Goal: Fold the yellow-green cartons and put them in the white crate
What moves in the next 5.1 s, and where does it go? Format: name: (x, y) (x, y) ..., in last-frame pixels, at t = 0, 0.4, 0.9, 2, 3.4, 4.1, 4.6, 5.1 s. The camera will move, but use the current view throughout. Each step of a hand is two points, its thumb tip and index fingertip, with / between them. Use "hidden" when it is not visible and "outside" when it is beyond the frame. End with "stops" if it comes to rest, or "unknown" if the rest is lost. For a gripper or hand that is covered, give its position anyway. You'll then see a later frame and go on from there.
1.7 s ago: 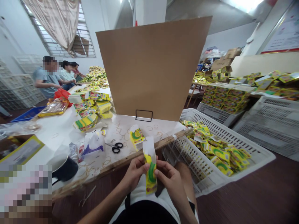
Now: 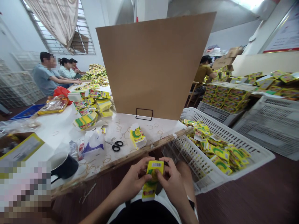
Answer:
yellow-green carton: (137, 133) (137, 133) (137, 133) (165, 153) (154, 168) (157, 162) (157, 177) (156, 174)
left hand: (154, 178)/(156, 161) (155, 177)/(156, 159) (156, 175)/(156, 158) (154, 171)/(160, 164) (156, 172)/(161, 165) (155, 165)/(154, 154) (157, 178)/(156, 163) (156, 174)/(158, 159)
right hand: (156, 170)/(159, 162) (155, 169)/(159, 162) (157, 167)/(159, 160) (166, 160)/(163, 158) (177, 159)/(178, 154) (161, 164)/(160, 162) (166, 167)/(164, 168) (167, 167)/(161, 160)

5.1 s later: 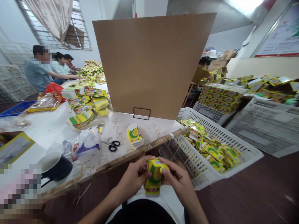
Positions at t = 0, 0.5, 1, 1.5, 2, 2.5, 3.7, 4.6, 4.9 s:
yellow-green carton: (155, 176) (155, 179) (168, 154) hidden hidden hidden hidden hidden hidden
yellow-green carton: (134, 134) (134, 134) (134, 134) (133, 133) (154, 156) (148, 164) (153, 182) (153, 182) (156, 178)
left hand: (153, 175)/(155, 160) (155, 174)/(155, 157) (149, 157)/(150, 145) (135, 143)/(136, 141) (143, 162)/(148, 160) (146, 160)/(153, 154) (153, 183)/(151, 161) (153, 177)/(154, 158) (155, 170)/(156, 154)
right hand: (164, 168)/(159, 160) (161, 166)/(159, 158) (178, 160)/(182, 157) (171, 161)/(171, 159) (164, 160)/(157, 160) (155, 166)/(153, 163) (159, 167)/(158, 169) (156, 167)/(155, 158) (162, 163)/(161, 157)

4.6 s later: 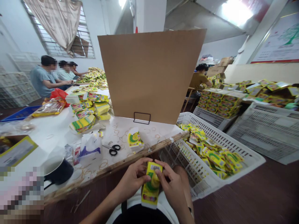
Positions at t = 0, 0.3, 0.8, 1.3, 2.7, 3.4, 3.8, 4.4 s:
yellow-green carton: (135, 138) (135, 138) (135, 137) (159, 159) (153, 179) (153, 178) (152, 182) (176, 149)
left hand: (153, 180)/(154, 161) (154, 173)/(156, 157) (136, 145)/(137, 144) (152, 179)/(156, 169) (153, 182)/(152, 167) (152, 178)/(154, 160) (154, 179)/(154, 160) (149, 161)/(148, 147)
right hand: (156, 170)/(155, 162) (162, 166)/(161, 160) (168, 164)/(168, 162) (162, 166)/(162, 163) (159, 170)/(157, 171) (157, 172)/(157, 162) (154, 172)/(156, 162) (181, 163)/(186, 158)

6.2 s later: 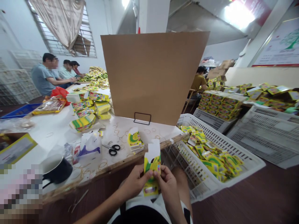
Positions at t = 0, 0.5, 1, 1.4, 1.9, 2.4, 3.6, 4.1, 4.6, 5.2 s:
yellow-green carton: (152, 170) (148, 179) (149, 184) (151, 168) (151, 178) (153, 182) (154, 177) (153, 177) (153, 181) (225, 132)
left hand: (155, 170)/(159, 168) (149, 167)/(153, 175) (152, 172)/(156, 176) (151, 169)/(152, 167) (152, 177)/(151, 163) (155, 182)/(155, 162) (153, 178)/(155, 161) (153, 177)/(154, 160) (153, 177)/(154, 163) (134, 140)/(130, 132)
right hand: (155, 171)/(156, 168) (153, 175)/(152, 164) (156, 171)/(158, 168) (155, 171)/(153, 174) (158, 172)/(156, 167) (162, 169)/(161, 160) (156, 173)/(160, 165) (155, 172)/(159, 164) (158, 170)/(158, 168) (181, 164)/(182, 162)

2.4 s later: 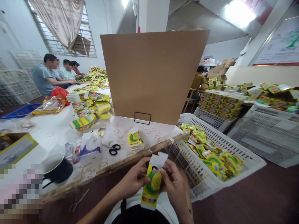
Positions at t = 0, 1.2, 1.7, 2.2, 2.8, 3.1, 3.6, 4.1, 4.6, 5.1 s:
yellow-green carton: (153, 182) (154, 176) (153, 176) (153, 181) (225, 131) hidden hidden hidden hidden hidden
yellow-green carton: (135, 138) (135, 138) (135, 138) (135, 138) (134, 136) (134, 137) (134, 137) (163, 160) (151, 170) (148, 180)
left hand: (155, 181)/(155, 161) (153, 177)/(155, 160) (153, 176)/(154, 160) (153, 177)/(154, 163) (134, 140)/(130, 132) (133, 144)/(131, 136) (135, 142)/(137, 143) (152, 172)/(153, 160) (152, 171)/(155, 169) (151, 169)/(153, 181)
right hand: (162, 169)/(161, 160) (156, 172)/(160, 164) (155, 171)/(159, 164) (158, 169)/(158, 167) (181, 164)/(182, 162) (175, 164)/(175, 163) (169, 165)/(166, 164) (160, 168)/(156, 164) (154, 170)/(157, 158) (154, 170)/(155, 169)

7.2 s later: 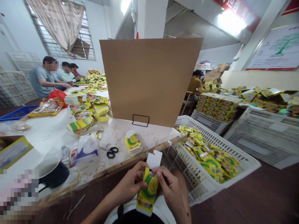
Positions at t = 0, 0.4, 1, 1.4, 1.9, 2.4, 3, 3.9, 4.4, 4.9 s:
yellow-green carton: (149, 185) (149, 188) (148, 182) (148, 182) (148, 189) (145, 188) (213, 221) stops
yellow-green carton: (132, 140) (132, 140) (132, 140) (132, 140) (132, 140) (132, 140) (133, 140) (151, 170) (147, 169) (151, 172)
left hand: (151, 187)/(150, 169) (150, 185)/(151, 166) (146, 182)/(151, 167) (147, 181)/(151, 166) (149, 183)/(152, 166) (149, 172)/(151, 167) (136, 150)/(136, 145) (148, 164)/(155, 162) (147, 166)/(152, 164) (148, 174)/(146, 155)
right hand: (157, 173)/(152, 173) (159, 173)/(154, 167) (151, 174)/(153, 166) (151, 174)/(153, 166) (157, 172)/(152, 165) (154, 175)/(151, 168) (176, 167)/(176, 163) (155, 173)/(155, 170) (152, 173)/(152, 172) (156, 172)/(158, 160)

